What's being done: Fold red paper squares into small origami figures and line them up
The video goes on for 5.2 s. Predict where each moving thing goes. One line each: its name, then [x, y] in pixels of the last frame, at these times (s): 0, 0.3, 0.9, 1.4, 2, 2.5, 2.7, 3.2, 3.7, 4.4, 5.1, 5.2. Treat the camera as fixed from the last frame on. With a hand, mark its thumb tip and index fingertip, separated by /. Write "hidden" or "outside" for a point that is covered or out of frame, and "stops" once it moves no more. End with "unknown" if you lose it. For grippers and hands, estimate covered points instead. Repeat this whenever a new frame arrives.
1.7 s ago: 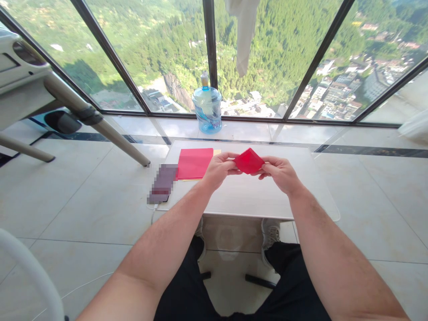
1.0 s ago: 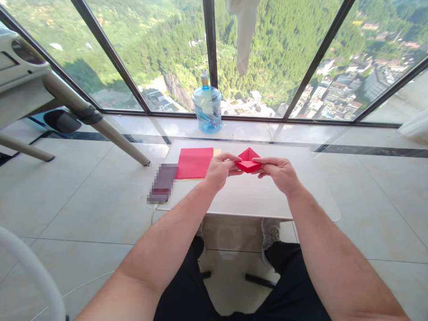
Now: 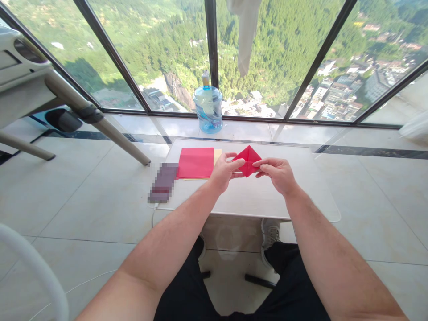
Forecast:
left hand: [246, 162]/[240, 156] [250, 164]/[247, 161] [250, 162]/[247, 161] [249, 162]/[246, 161] [250, 163]/[247, 161] [252, 163]/[249, 161] [248, 161]/[246, 160] [247, 159]/[245, 160] [244, 156]/[242, 160] [251, 164]/[248, 162] [247, 161]/[245, 158] [244, 157]/[245, 159]
right hand: [259, 167]/[254, 166] [254, 166]/[254, 161] [250, 163]/[253, 167] [249, 165]/[251, 165] [252, 161]/[252, 165] [252, 162]/[254, 166] [252, 162]/[254, 164] [251, 163]/[251, 161] [251, 163]/[252, 162] [248, 165]/[251, 168] [254, 161]/[254, 167] [255, 160]/[256, 166]

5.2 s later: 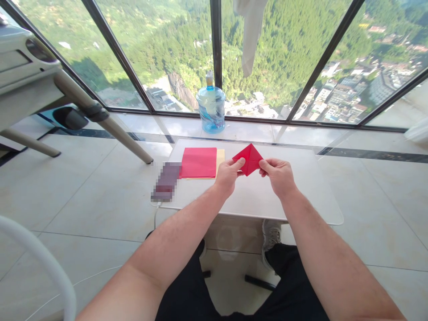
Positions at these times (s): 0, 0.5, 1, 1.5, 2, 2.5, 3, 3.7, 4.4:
folded red origami paper: [249, 159] [250, 159] [256, 157] [255, 165] [256, 166] [255, 171] stops
left hand: [248, 158]/[248, 160] [241, 151]/[246, 161] [249, 170]/[255, 162] [251, 168]/[248, 166] [247, 167]/[249, 166] [246, 167]/[248, 163] [247, 166]/[245, 163] [249, 164]/[246, 163] [254, 168]/[252, 163]
right hand: [259, 161]/[259, 167] [260, 159]/[259, 165] [253, 162]/[253, 162] [255, 166]/[256, 167] [255, 168]/[253, 166] [259, 172]/[254, 167] [260, 171]/[252, 168] [257, 166]/[255, 164] [262, 165]/[260, 162]

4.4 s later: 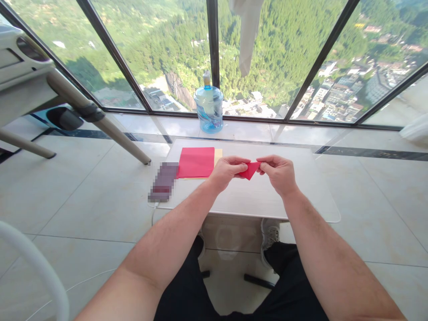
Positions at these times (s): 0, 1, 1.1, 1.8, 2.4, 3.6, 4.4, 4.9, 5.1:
right hand: [259, 164]/[257, 161] [257, 161]/[256, 160] [257, 162]/[256, 160] [257, 163]/[255, 162] [254, 166]/[254, 164] [253, 166]/[253, 168] stops

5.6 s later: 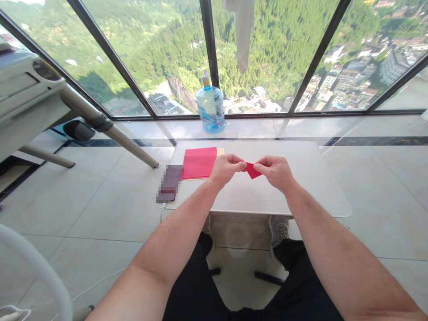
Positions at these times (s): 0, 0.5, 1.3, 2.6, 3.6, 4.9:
folded red origami paper: [253, 170] [252, 170] [250, 174] [246, 170] [250, 166] [248, 159]
left hand: [250, 164]/[244, 164] [248, 162]/[242, 165] [252, 170]/[249, 172] [244, 168]/[246, 170] [246, 167]/[247, 169] [252, 159]/[249, 152]
right hand: [254, 166]/[253, 168] [253, 167]/[253, 169] [249, 169]/[253, 173] [250, 168]/[251, 168] [255, 160]/[255, 161] [248, 164]/[248, 160]

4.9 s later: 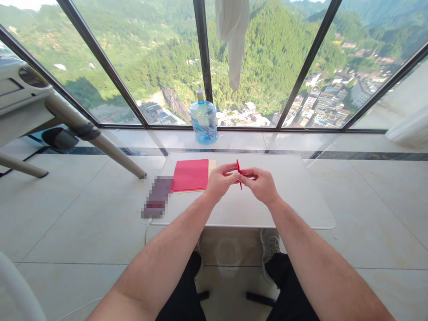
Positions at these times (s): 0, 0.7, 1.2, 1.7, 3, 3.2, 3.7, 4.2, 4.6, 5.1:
folded red origami paper: [239, 173] [245, 175] [241, 177] [244, 176] [247, 173] [247, 173] [249, 173] [249, 173] [248, 173] [245, 176]
left hand: [243, 173]/[240, 166] [242, 178]/[244, 168] [240, 176]/[239, 172] [241, 176]/[241, 175] [241, 176]/[243, 173] [240, 176]/[243, 173] [241, 176]/[245, 174] [241, 176]/[245, 174] [241, 174]/[244, 173] [240, 174]/[240, 178]
right hand: [239, 178]/[239, 173] [244, 173]/[244, 175] [244, 176]/[244, 179] [246, 174]/[248, 180] [249, 173]/[252, 169] [248, 174]/[252, 169] [250, 172]/[254, 167] [249, 172]/[254, 167] [248, 171]/[252, 170] [248, 172]/[249, 178]

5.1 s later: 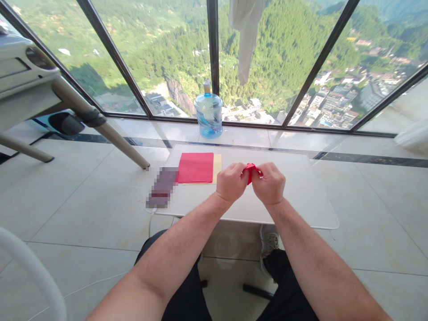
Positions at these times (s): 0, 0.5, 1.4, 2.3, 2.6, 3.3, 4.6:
left hand: [246, 169]/[246, 173] [245, 167]/[246, 174] [245, 170]/[248, 164] [251, 166]/[249, 163] [250, 166]/[248, 160] [254, 171]/[251, 169] [249, 165]/[250, 165]
right hand: [255, 167]/[255, 174] [254, 168]/[251, 169] [253, 171]/[248, 169] [254, 169]/[250, 165] [253, 171]/[248, 165] [251, 166]/[250, 164] [250, 166]/[251, 166]

